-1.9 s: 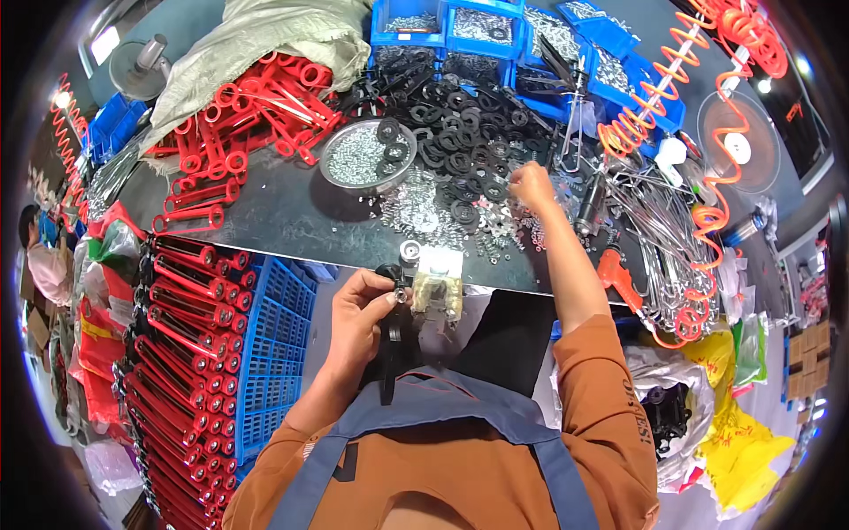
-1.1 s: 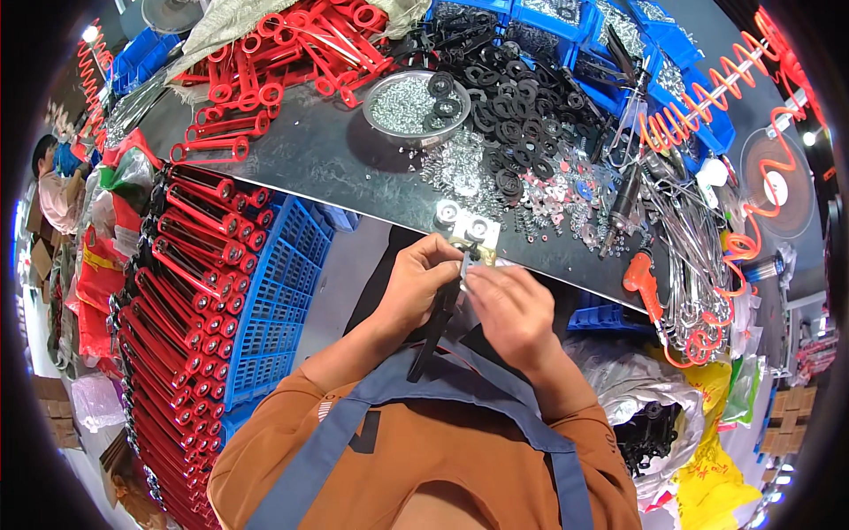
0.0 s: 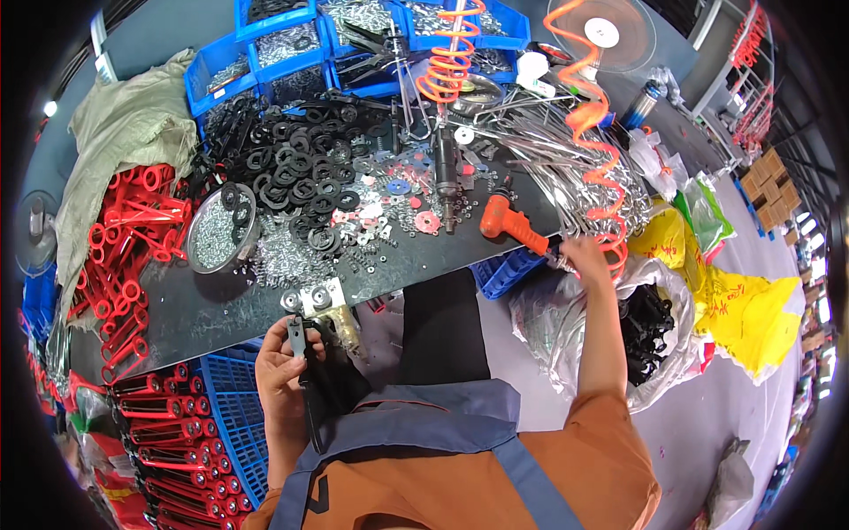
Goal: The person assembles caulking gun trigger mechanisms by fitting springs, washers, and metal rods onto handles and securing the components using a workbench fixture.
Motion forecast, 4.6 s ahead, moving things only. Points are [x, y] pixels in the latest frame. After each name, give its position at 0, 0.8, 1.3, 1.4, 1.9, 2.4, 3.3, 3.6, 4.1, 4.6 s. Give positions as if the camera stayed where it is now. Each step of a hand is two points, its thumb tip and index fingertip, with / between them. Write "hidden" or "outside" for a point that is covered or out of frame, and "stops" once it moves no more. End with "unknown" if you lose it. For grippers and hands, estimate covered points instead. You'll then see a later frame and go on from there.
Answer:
black caulking gun handle: [308, 378] [280, 380] [254, 337] [278, 333] [271, 377] [270, 351] [283, 351] [283, 353] [297, 378] [313, 374]
hooked metal rod: [568, 245] [328, 347] [337, 349] [337, 353] [342, 375] [352, 374] [364, 390] [361, 386] [378, 390] [383, 382]
small metal release plate: [297, 337] [265, 338] hidden hidden hidden hidden hidden hidden hidden hidden
left hand: [301, 360]/[294, 318] [279, 350]/[253, 323] [303, 350]/[278, 314] [321, 361]/[319, 322] [262, 409]/[245, 358] [298, 339]/[288, 316] [318, 340]/[303, 308] [318, 339]/[311, 314] [348, 375]/[341, 360] [355, 360]/[352, 361]
right hand: [561, 248]/[560, 255] [412, 359]/[376, 350] [357, 366]/[339, 335] [320, 343]/[314, 316] [337, 370]/[330, 355] [388, 229]/[383, 221] [350, 319]/[330, 317] [354, 299]/[342, 285] [360, 359]/[342, 338] [389, 226]/[389, 217]

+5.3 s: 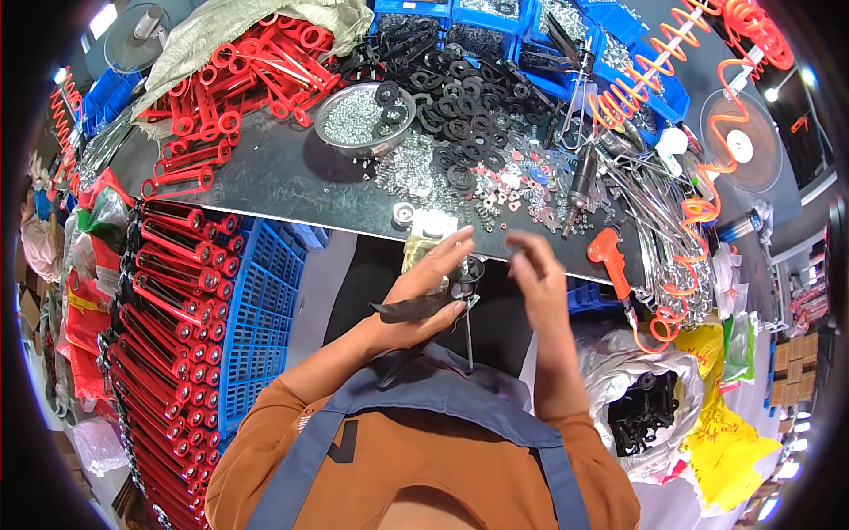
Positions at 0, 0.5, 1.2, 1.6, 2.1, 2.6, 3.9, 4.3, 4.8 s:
black caulking gun handle: [430, 302] [442, 290] [571, 44] [556, 43] stops
black caulking gun handle: hidden hidden hidden hidden [500, 71] [395, 275] [454, 198] [459, 202] [467, 191]
hooked metal rod: [468, 337] [475, 326] [584, 90] [570, 99] [570, 99] [570, 99] hidden hidden hidden
left hand: [458, 295]/[463, 236] [462, 293]/[487, 266] [359, 261]/[364, 243] [371, 244]/[378, 230] [330, 268]/[335, 259] [419, 314]/[443, 234] [498, 168]/[489, 176] [512, 174]/[501, 189] [507, 164]/[493, 182]
right hand: [512, 258]/[508, 239] [465, 343]/[460, 335] [573, 103]/[570, 108] [477, 95]/[480, 85] [506, 86]/[511, 76] [453, 286]/[451, 281] [512, 193]/[514, 185] [515, 178]/[508, 188] [526, 188]/[531, 179]

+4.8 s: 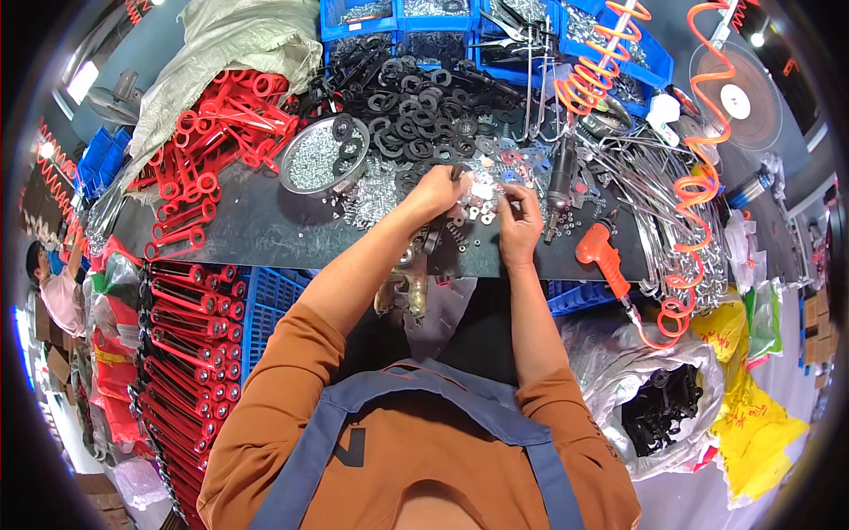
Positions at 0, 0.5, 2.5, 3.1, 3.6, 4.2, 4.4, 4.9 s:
black caulking gun handle: [438, 212] [426, 277] [352, 317] [379, 334] [378, 332] [349, 327] [352, 336] [357, 321]
hooked metal rod: hidden hidden hidden hidden hidden [660, 241] [611, 311] [412, 290]
small metal release plate: hidden hidden [491, 144] [378, 293] [379, 288] [355, 278] [356, 291] [357, 271]
left hand: [475, 177]/[464, 197] [410, 252]/[411, 224] [340, 276]/[336, 263] [378, 286]/[376, 278] [379, 308]/[373, 258] [349, 298]/[354, 257] [358, 305]/[359, 263] [361, 288]/[349, 251]
right hand: [499, 197]/[503, 187] [491, 219]/[493, 206] [499, 151]/[506, 148] [395, 310]/[381, 294] [436, 297]/[431, 272] [652, 265]/[653, 262] [605, 300]/[606, 300] [479, 332]/[445, 307]

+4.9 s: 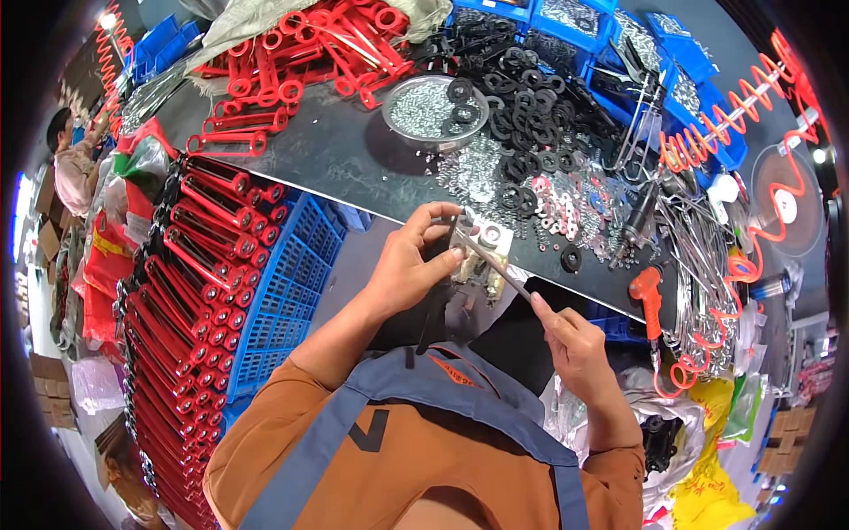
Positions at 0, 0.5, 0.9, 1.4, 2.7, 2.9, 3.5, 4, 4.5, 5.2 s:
black caulking gun handle: [440, 285] [457, 236] [463, 275] [471, 243] [466, 280] [481, 281] [464, 292] [483, 290] [490, 294] [494, 297]
hooked metal rod: [504, 272] [502, 289] [532, 325] [526, 302] [527, 329] [524, 334] [505, 343] [515, 343] stops
left hand: [460, 253]/[455, 212] [472, 275]/[497, 237] [412, 294]/[422, 249] [493, 272]/[507, 257] [490, 306]/[498, 288] [498, 308]/[504, 294] [481, 309]/[485, 299] [502, 312]/[502, 305] [507, 310]/[507, 300] [508, 308]/[546, 271]
right hand: [551, 331]/[538, 297] [488, 294]/[497, 266] [512, 283]/[507, 273] [562, 228]/[567, 224] [513, 291]/[504, 274] [520, 303]/[515, 286] [539, 217]/[547, 210] [603, 194]/[610, 192] [537, 252]/[544, 236] [525, 311]/[517, 295]

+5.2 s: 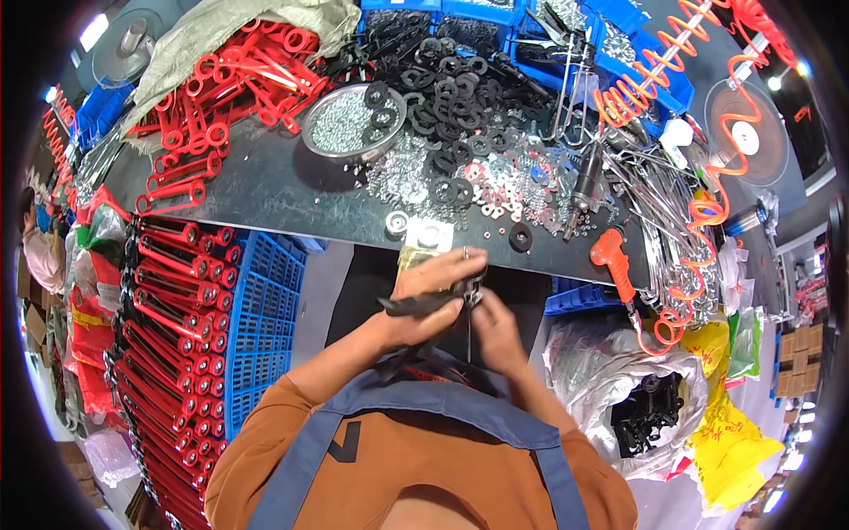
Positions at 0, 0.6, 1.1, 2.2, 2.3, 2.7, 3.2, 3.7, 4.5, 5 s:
black caulking gun handle: [432, 299] [563, 33] [556, 42] [547, 41] stops
black caulking gun handle: hidden hidden hidden [440, 39] [437, 139] [496, 282] [374, 296] [380, 291] [449, 317] [430, 312]
hooked metal rod: [470, 337] [562, 112] [560, 117] [536, 79] [529, 70] hidden hidden hidden hidden hidden
black round disc: [520, 237] [520, 237] [520, 237] [520, 237] [520, 237] [520, 237] [518, 237] [533, 226] [528, 212] [528, 212]
small metal spring: hidden hidden hidden hidden hidden hidden hidden hidden [468, 273] [447, 278]
left hand: [455, 306]/[484, 262] [387, 241]/[385, 210] [359, 261]/[365, 248] [358, 248]/[337, 205] [398, 258]/[361, 188] [460, 347]/[496, 300] [420, 287]/[427, 259] [412, 289]/[421, 262] [448, 288]/[446, 266] [438, 291]/[433, 269]
right hand: [479, 303]/[469, 289] [582, 44]/[569, 57] [558, 64]/[588, 72] [459, 43]/[464, 42] [471, 134]/[473, 140] [522, 258]/[512, 262] [519, 240]/[520, 236] [537, 232]/[545, 224] [467, 286]/[475, 267] [451, 291]/[455, 277]

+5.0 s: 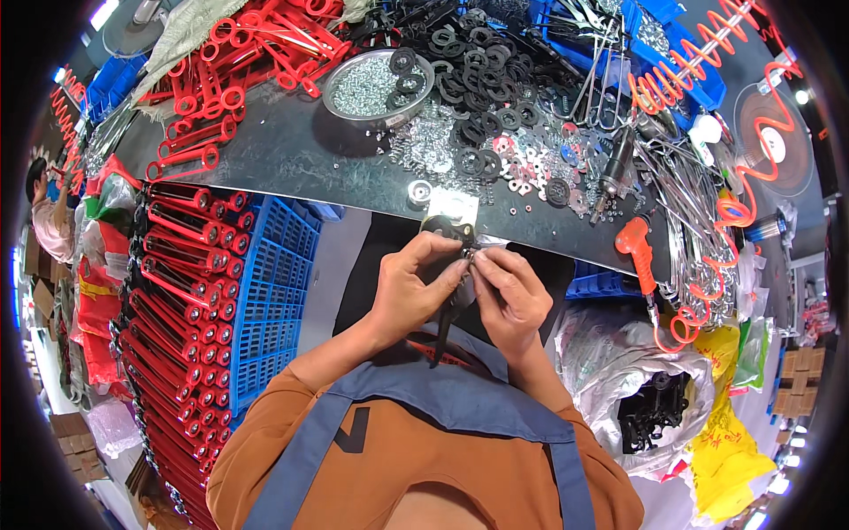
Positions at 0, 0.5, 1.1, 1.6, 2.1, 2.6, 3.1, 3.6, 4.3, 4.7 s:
black caulking gun handle: [451, 289] [399, 266] [420, 283] [435, 315] [427, 270] [432, 286] [407, 277] [419, 223] [423, 263] [393, 229]
hooked metal rod: hidden hidden hidden hidden [684, 245] [690, 255] [498, 268] [474, 275] [491, 296] [471, 292]
small metal release plate: hidden [562, 138] [439, 243] [453, 249] [438, 222] [448, 241] [420, 221] hidden hidden hidden
small metal spring: [471, 254] [409, 230] hidden hidden hidden hidden hidden hidden hidden hidden
left hand: [461, 268]/[457, 244] [405, 229]/[400, 223] [426, 234]/[421, 227] [451, 275]/[451, 232] [434, 244]/[434, 202] [447, 262]/[449, 218] [428, 243]/[414, 200] [435, 263]/[452, 218] [328, 326]/[395, 216] [417, 255]/[435, 234]
right hand: [474, 269]/[480, 254] [557, 147]/[560, 145] [458, 260]/[458, 249] [461, 290]/[459, 267] [680, 256]/[683, 254] [693, 246]/[689, 252] [567, 327]/[548, 300] [468, 282]/[475, 250] [506, 251]/[475, 251] [512, 179]/[509, 176]

